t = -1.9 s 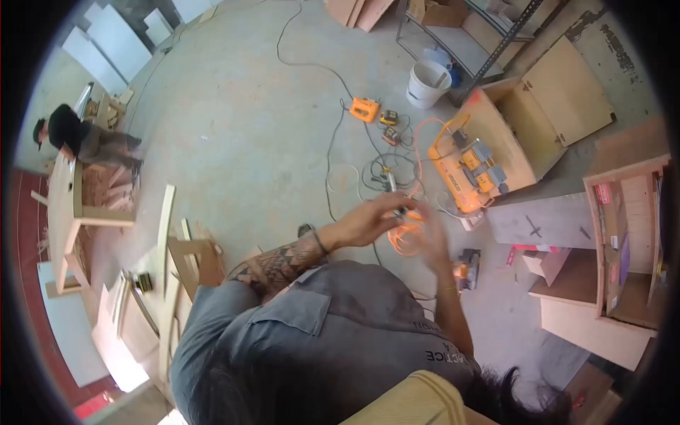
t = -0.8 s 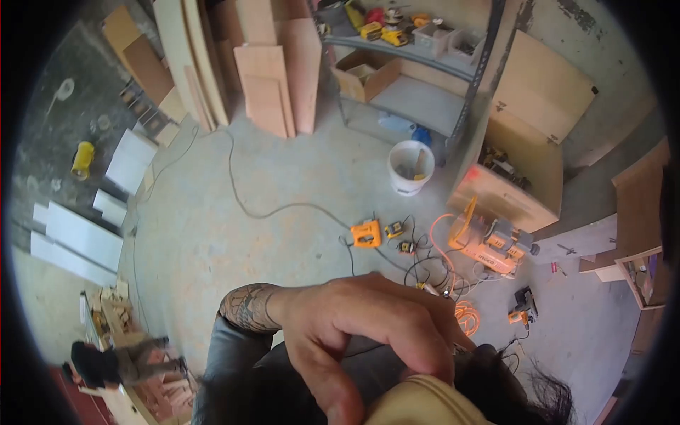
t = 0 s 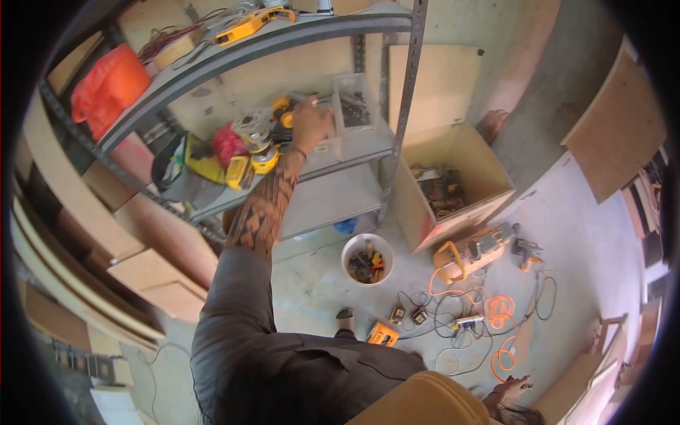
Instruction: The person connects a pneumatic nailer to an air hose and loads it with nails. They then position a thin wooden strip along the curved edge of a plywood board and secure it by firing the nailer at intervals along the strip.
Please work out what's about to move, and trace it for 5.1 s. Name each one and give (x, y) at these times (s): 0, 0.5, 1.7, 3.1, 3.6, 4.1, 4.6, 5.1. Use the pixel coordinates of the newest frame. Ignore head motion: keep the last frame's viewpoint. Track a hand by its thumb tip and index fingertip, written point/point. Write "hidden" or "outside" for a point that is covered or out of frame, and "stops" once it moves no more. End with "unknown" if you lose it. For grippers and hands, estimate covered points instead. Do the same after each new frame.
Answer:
yellow pneumatic nailer: (285, 110) (281, 107) (550, 415) hidden hidden hidden hidden hidden
orange air hose: (499, 316) (495, 335) (522, 419) (578, 399) (595, 404) (625, 368) (635, 347) hidden
left hand: (330, 108)/(314, 99) (310, 93)/(308, 87) (531, 386)/(543, 374) (590, 400)/(592, 397) (603, 398)/(606, 395) unknown
right hand: (529, 376)/(525, 375) (496, 409)/(496, 407) outside/(522, 419) unknown

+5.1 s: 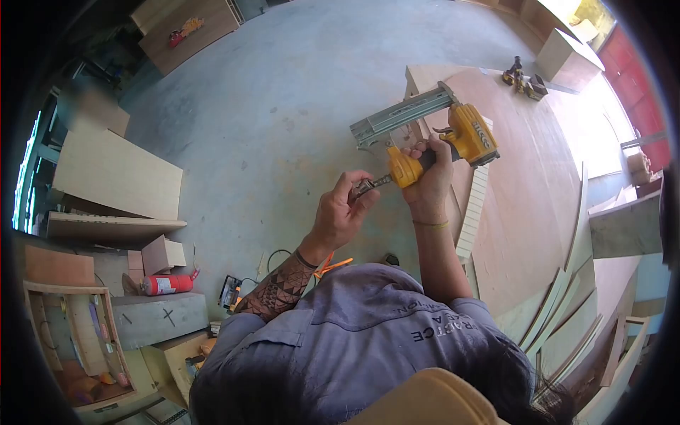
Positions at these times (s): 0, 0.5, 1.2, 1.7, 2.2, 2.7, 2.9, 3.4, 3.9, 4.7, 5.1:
yellow pneumatic nailer: (429, 136) (356, 55) (339, 26) (359, 29) (361, 28) (351, 24) (344, 19) (308, 6) (326, 24) (340, 55) (338, 56)
orange air hose: (331, 266) (291, 150) (281, 114) (286, 122) (278, 126) (285, 117) (280, 114) (277, 99) (267, 109) (281, 115) (282, 116)
left hand: (374, 192)/(369, 180) (325, 104)/(323, 103) (324, 65)/(322, 69) (317, 83)/(316, 75) (319, 79)/(320, 77) (320, 71)/(323, 73) (316, 65)/(319, 69) (297, 56)/(303, 65) (303, 64)/(301, 64) (310, 81)/(290, 71) (309, 85)/(290, 74)
right hand: (434, 137)/(428, 144) (358, 56)/(354, 60) (339, 29)/(338, 33) (362, 29)/(358, 34) (360, 30)/(358, 33) (351, 24)/(349, 28) (345, 20)/(342, 25) (306, 11)/(309, 16) (324, 25)/(324, 29) (336, 57)/(336, 59) (337, 59)/(335, 62)

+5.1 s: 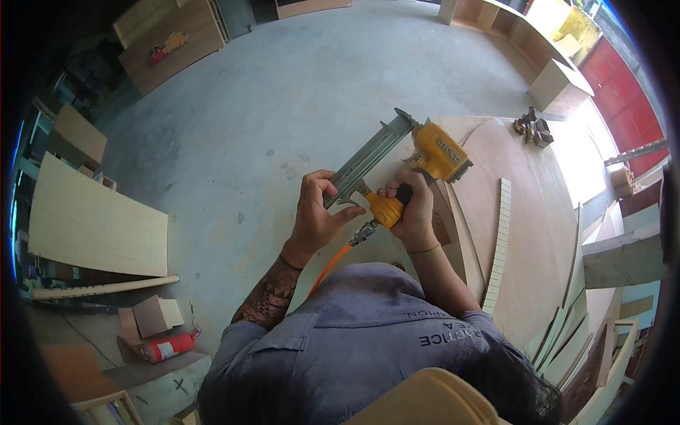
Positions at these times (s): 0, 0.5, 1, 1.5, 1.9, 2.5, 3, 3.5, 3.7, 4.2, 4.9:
yellow pneumatic nailer: (406, 168) (330, 223) (260, 254) (228, 421) outside (220, 404) outside outside outside outside outside
orange air hose: (330, 266) (303, 343) (303, 392) outside outside outside outside outside outside outside outside
left hand: (361, 211)/(331, 191) (266, 309)/(242, 295) unknown
right hand: (404, 174)/(400, 176) (342, 213)/(343, 220) (269, 240)/(274, 241) (231, 423)/outside outside (221, 406)/(230, 407) outside outside outside outside outside

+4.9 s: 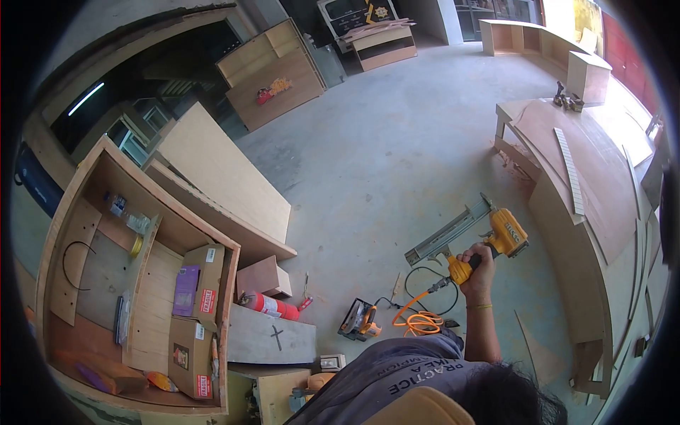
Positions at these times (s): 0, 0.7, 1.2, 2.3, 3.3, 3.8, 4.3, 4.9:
yellow pneumatic nailer: (475, 242) (463, 243) (463, 240) (495, 261) (562, 165) (516, 117) (504, 93) (489, 79)
orange air hose: (419, 321) (422, 319) (424, 315) (451, 333) (528, 212) (485, 141) (481, 111) (481, 101)
strip of metal nails: hidden hidden hidden (425, 281) (495, 176) (495, 87) hidden hidden
right hand: (477, 246)/(476, 247) (466, 246)/(464, 247) (467, 242)/(465, 245) (501, 259)/(498, 263) (564, 167)/(562, 171) (517, 115)/(516, 118) (502, 92)/(500, 94) (489, 80)/(489, 82)

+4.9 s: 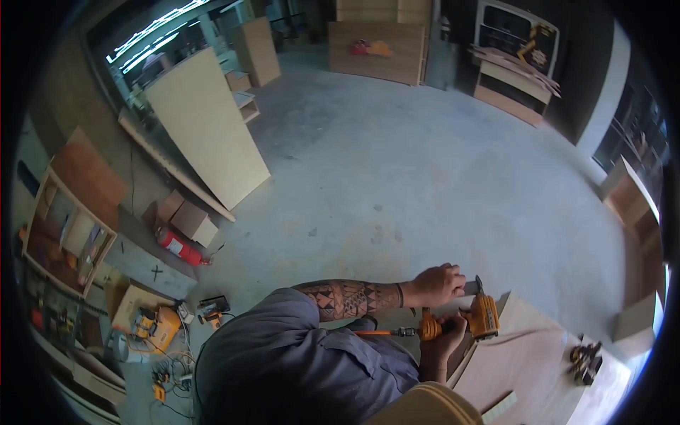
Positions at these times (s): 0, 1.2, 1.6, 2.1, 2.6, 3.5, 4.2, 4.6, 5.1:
yellow pneumatic nailer: (463, 313) (484, 203) (486, 196) (479, 198) (476, 195) (508, 210) (531, 226) (546, 226) (516, 226)
orange air hose: (370, 333) (388, 237) (415, 230) (419, 232) (418, 226) (327, 240) (464, 216) (507, 200) (361, 325)
left hand: (460, 293)/(456, 287) (434, 206)/(434, 194) (454, 204)/(449, 167) (458, 201)/(460, 164) (452, 199)/(460, 162) (496, 220)/(501, 210) (521, 227)/(525, 223) (531, 219)/(533, 217) (505, 228)/(505, 222)
right hand: (459, 315)/(452, 319) (492, 199)/(489, 205) (491, 192)/(491, 196) (482, 194)/(483, 199) (479, 191)/(480, 197) (512, 206)/(501, 199) (535, 217)/(531, 216) (538, 237)/(531, 240) (475, 309)/(466, 315)

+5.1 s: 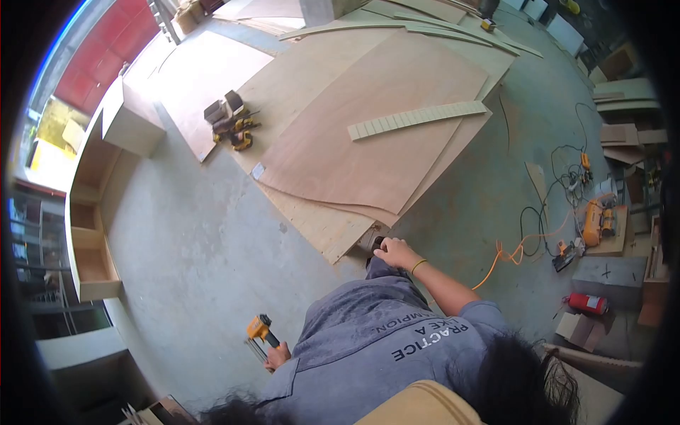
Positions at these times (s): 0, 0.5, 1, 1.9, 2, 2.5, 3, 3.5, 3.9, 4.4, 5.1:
yellow pneumatic nailer: (262, 337) hidden hidden (375, 235) (351, 233) (319, 234) stops
orange air hose: (504, 255) (506, 242) (508, 264) (483, 226) (456, 228) (435, 246) (447, 247) stops
plywood board with curved edge: (377, 122) (377, 122) (377, 122) (377, 122) (377, 122) (377, 122) (372, 140) (378, 135) (379, 137) (388, 136) (373, 137)
thin kerfed wooden strip: (419, 117) (419, 117) (419, 117) (419, 117) (419, 117) (419, 117) (419, 117) (419, 117) (419, 117) (426, 111) (350, 182)
left hand: (285, 342)/(279, 348) (295, 326)/(294, 332) (278, 338)/(281, 344) (246, 268)/(247, 271) (247, 224)/(246, 224) (261, 167)/(255, 165) (259, 169)/(254, 171) (282, 157)/(274, 158) (366, 137)/(364, 114) (377, 138)/(384, 122) (265, 183)/(279, 170)
right hand: (375, 253)/(383, 249) (420, 242)/(420, 247) (408, 320)/(411, 322) (374, 247)/(378, 235) (348, 241)/(351, 230) (314, 242)/(315, 232) (326, 223)/(334, 219) (395, 192)/(420, 194) (381, 188)/(416, 193) (381, 186)/(417, 193) (405, 186)/(414, 201)

